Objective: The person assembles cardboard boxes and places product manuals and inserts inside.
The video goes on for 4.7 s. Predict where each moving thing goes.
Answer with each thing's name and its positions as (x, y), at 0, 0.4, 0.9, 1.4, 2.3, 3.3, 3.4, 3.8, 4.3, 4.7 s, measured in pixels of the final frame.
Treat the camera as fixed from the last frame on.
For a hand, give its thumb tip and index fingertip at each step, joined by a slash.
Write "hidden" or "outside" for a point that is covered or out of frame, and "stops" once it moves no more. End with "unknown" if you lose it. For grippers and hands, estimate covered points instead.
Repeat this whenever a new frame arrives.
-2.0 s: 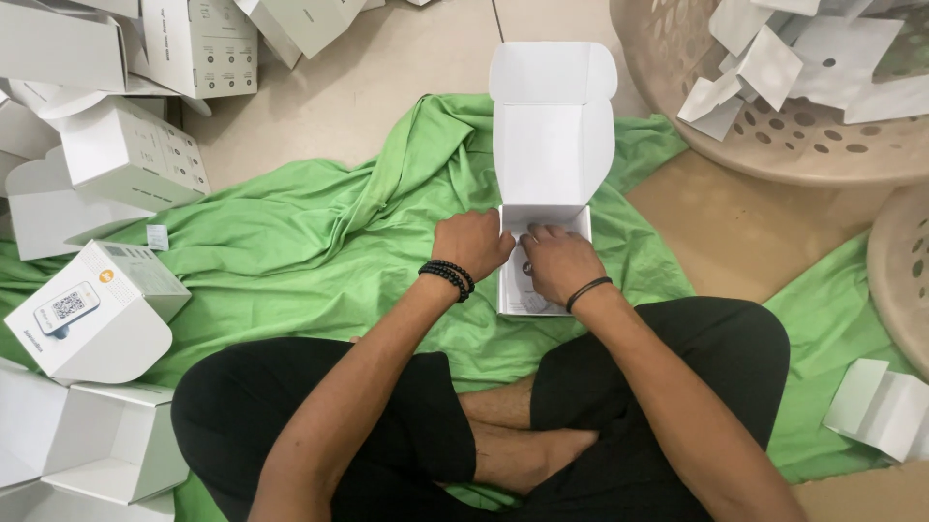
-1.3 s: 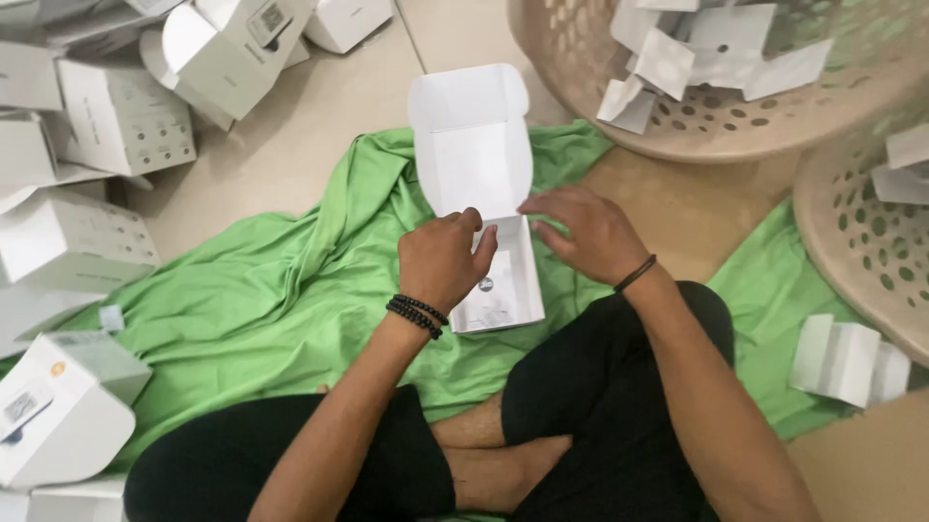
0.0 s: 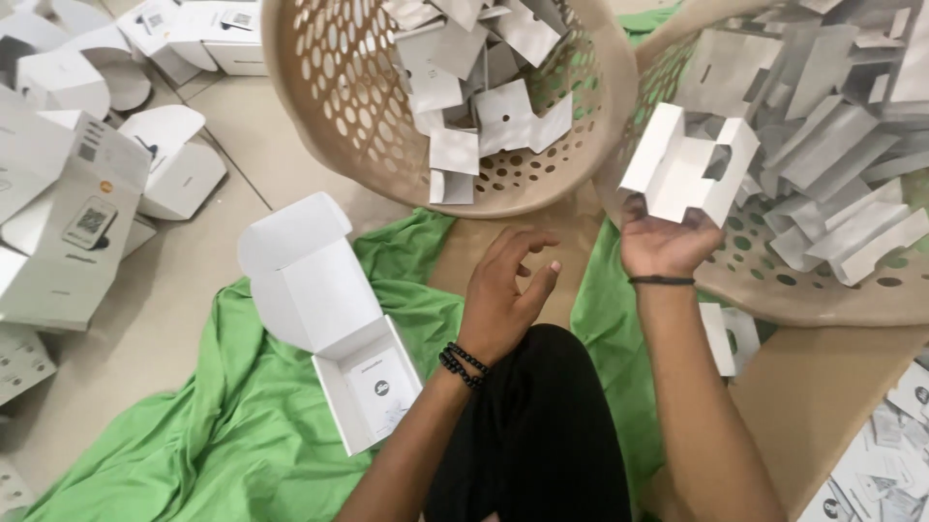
folded white insert with oval slot: (688, 164) (401, 271) (347, 353) (344, 377) (356, 352) (362, 367) (362, 367) (362, 367) hidden hidden
white insert with round hole: (454, 151) (454, 151) (454, 151) (454, 151) (454, 151) (435, 184) (441, 228) (384, 355) (321, 356) (332, 361)
left hand: (554, 265)/(552, 238) (347, 286)/(329, 239) (313, 371)/(313, 352) (327, 357)/(343, 325) (353, 332)/(334, 305) (350, 281)/(318, 242) (332, 279)/(299, 232) (316, 423)/(287, 292) (310, 403)/(247, 333) (314, 404)/(268, 341)
right hand: (713, 196)/(693, 170) (470, 255)/(448, 254) (388, 314)/(369, 312) (415, 290)/(409, 284) (412, 287)/(405, 283) (454, 156)/(446, 147) (442, 181)/(428, 182) (353, 295)/(342, 286) (347, 294)/(333, 293) (357, 301)/(347, 307)

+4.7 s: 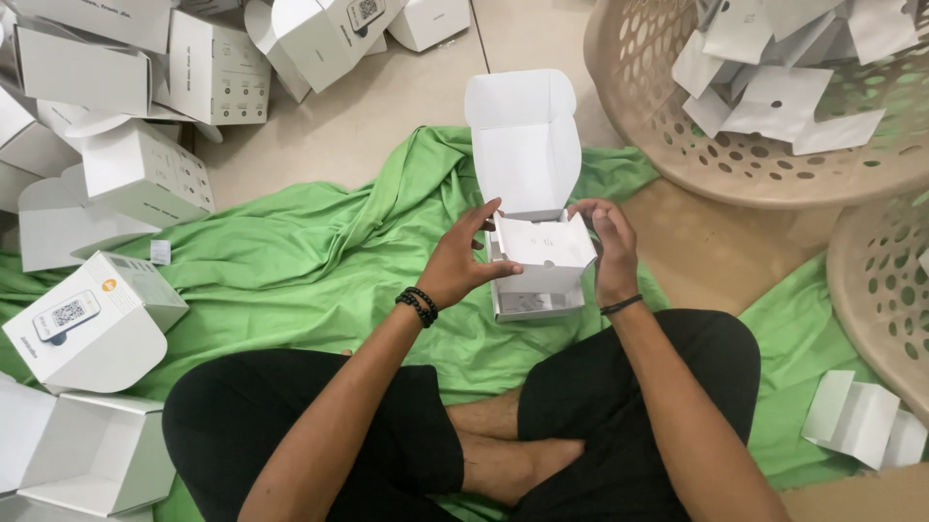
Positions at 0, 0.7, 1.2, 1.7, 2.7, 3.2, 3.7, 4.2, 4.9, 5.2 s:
white product box with hinged lid: (536, 254) (533, 252) (534, 249) (538, 254) (541, 266) (535, 275) (519, 226) outside hidden hidden
left hand: (521, 274)/(498, 200) (507, 291)/(494, 226) (508, 273)/(497, 224) (478, 201)/(477, 186) (473, 201)/(498, 213) (502, 257)/(481, 237) (488, 225)/(470, 197) (393, 205)/(403, 203) (438, 205)/(443, 200) (382, 197)/(372, 183)
right hand: (598, 209)/(579, 209) (554, 231)/(559, 223) (561, 250)/(572, 207) (610, 197)/(581, 195) (607, 205)/(580, 210) (554, 246)/(578, 210) (556, 225)/(562, 198) outside (505, 194)/(502, 199) (414, 227)/(410, 227)

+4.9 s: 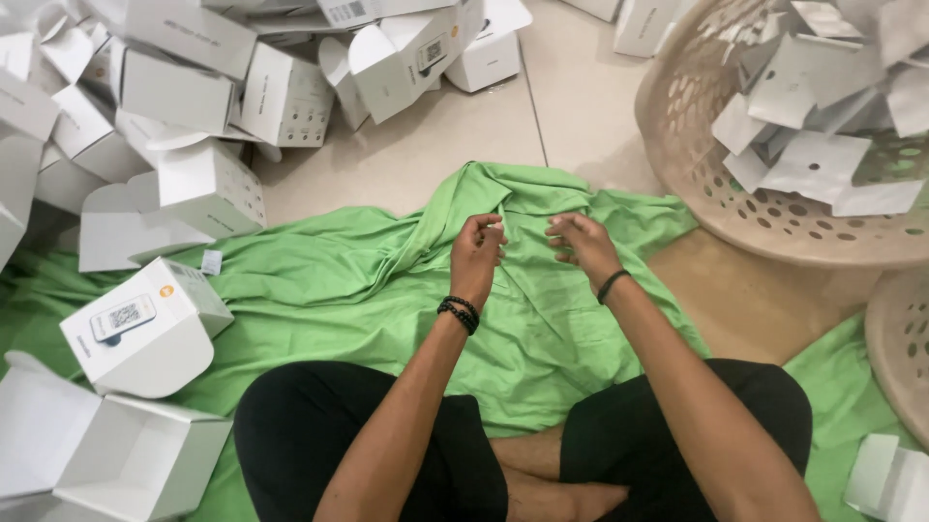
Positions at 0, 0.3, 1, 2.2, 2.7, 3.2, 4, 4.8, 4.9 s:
white product box with hinged lid: (145, 325) (145, 325) (182, 336) (185, 377) (230, 364) (601, 277) (525, 306) stops
left hand: (496, 224)/(499, 220) (451, 212)/(438, 200) (228, 365)/(165, 296) (238, 344)/(198, 307) (293, 359)/(316, 321) (543, 396)/(556, 378) (519, 279)/(471, 229) (239, 299)/(220, 278) (247, 309)/(218, 279)
right hand: (556, 218)/(551, 222) (469, 244)/(463, 243) (331, 330)/(326, 321) (494, 347)/(483, 335) (490, 352)/(477, 339) (678, 281)/(651, 263) (539, 379)/(522, 364) (340, 343)/(337, 311) (323, 347)/(320, 315)

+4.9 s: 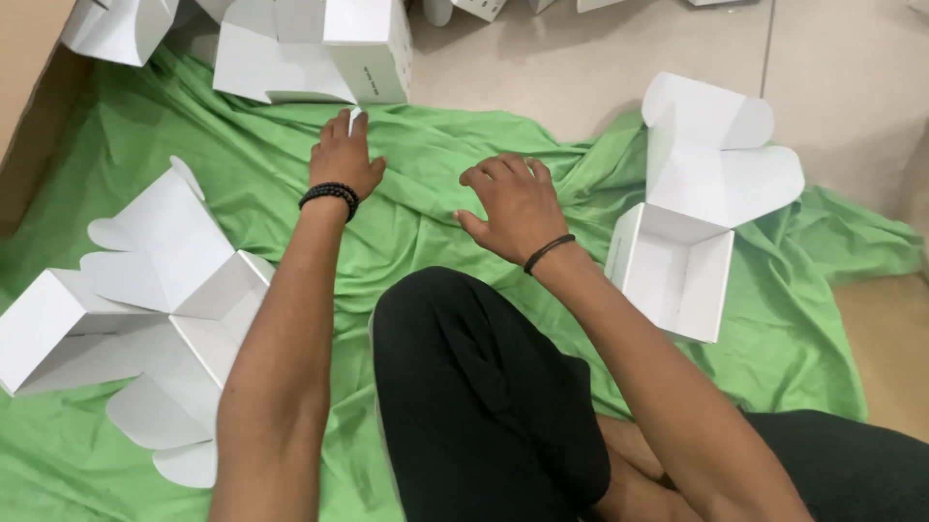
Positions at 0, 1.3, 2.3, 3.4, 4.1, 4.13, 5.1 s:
small white packet: (354, 117) outside hidden hidden hidden hidden hidden
left hand: (379, 160)/(361, 119) outside outside outside outside outside outside
right hand: (461, 219)/(468, 186) outside outside outside outside outside outside

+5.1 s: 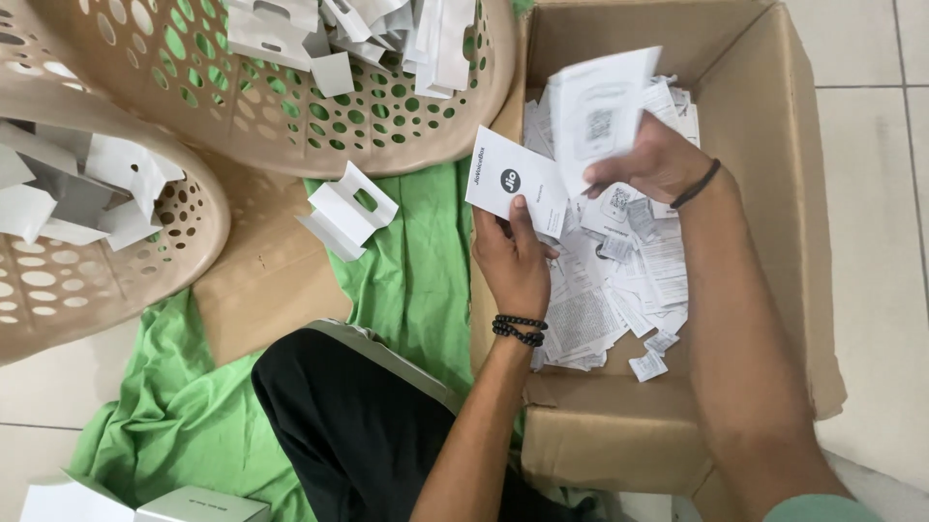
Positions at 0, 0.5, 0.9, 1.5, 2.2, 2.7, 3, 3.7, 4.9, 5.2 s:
white Jio manual and QR leaflets: (518, 184) (530, 183) (529, 189) (363, 230) outside outside outside stops
folded white insert with oval slot: (347, 210) (347, 210) (347, 210) (347, 210) (347, 210) (347, 210) (338, 255) (108, 490) outside outside
left hand: (518, 198)/(510, 188) (529, 204)/(507, 184) (528, 208)/(503, 186) (386, 230)/(378, 216) outside outside (223, 376)/(219, 360) outside outside outside
right hand: (595, 172)/(583, 141) (607, 229)/(620, 224) (617, 242)/(626, 233) (410, 237)/(406, 228) outside outside/(113, 498) (287, 266)/(276, 236) (104, 446)/(97, 455) outside (79, 507)/(79, 493)

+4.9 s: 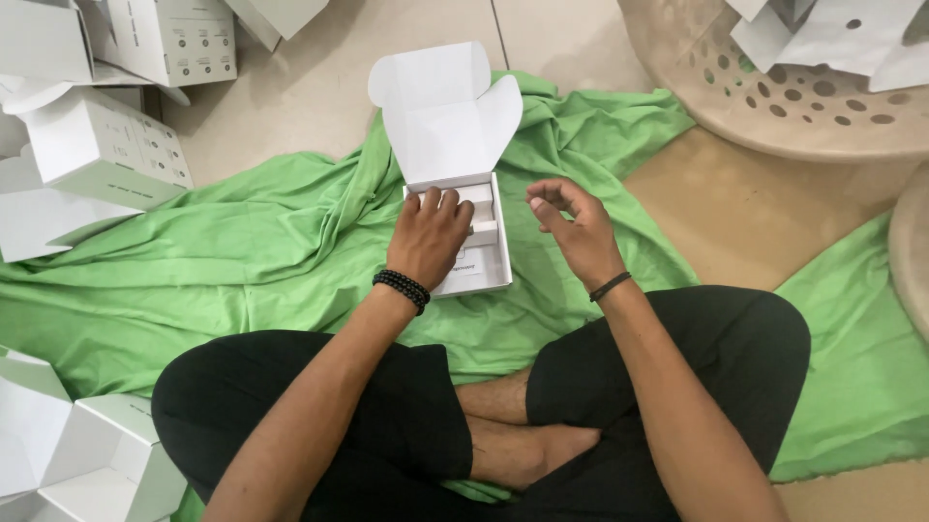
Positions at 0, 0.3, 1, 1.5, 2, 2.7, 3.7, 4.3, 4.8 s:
folded white insert with oval slot: (467, 220) (448, 242) (448, 242) (448, 242) (448, 242) hidden hidden hidden hidden
white insert with round hole: (852, 29) (852, 29) (899, 32) (621, 184) (465, 198) (462, 217) (464, 231) (476, 231) (463, 223)
left hand: (456, 233)/(460, 216) (534, 223)/(524, 202) (731, 222)/(732, 194) (532, 246)/(540, 136) (407, 267)/(372, 159) (421, 271)/(394, 178) (425, 280)/(414, 192) (473, 274)/(458, 186) (505, 257)/(503, 174)
right hand: (534, 201)/(529, 193) (613, 159)/(611, 148) (878, 113)/(898, 82) (681, 164)/(672, 165) (476, 149)/(461, 147) (495, 194)/(478, 168) (495, 217)/(486, 174) (496, 220)/(489, 189) (497, 203)/(508, 180)

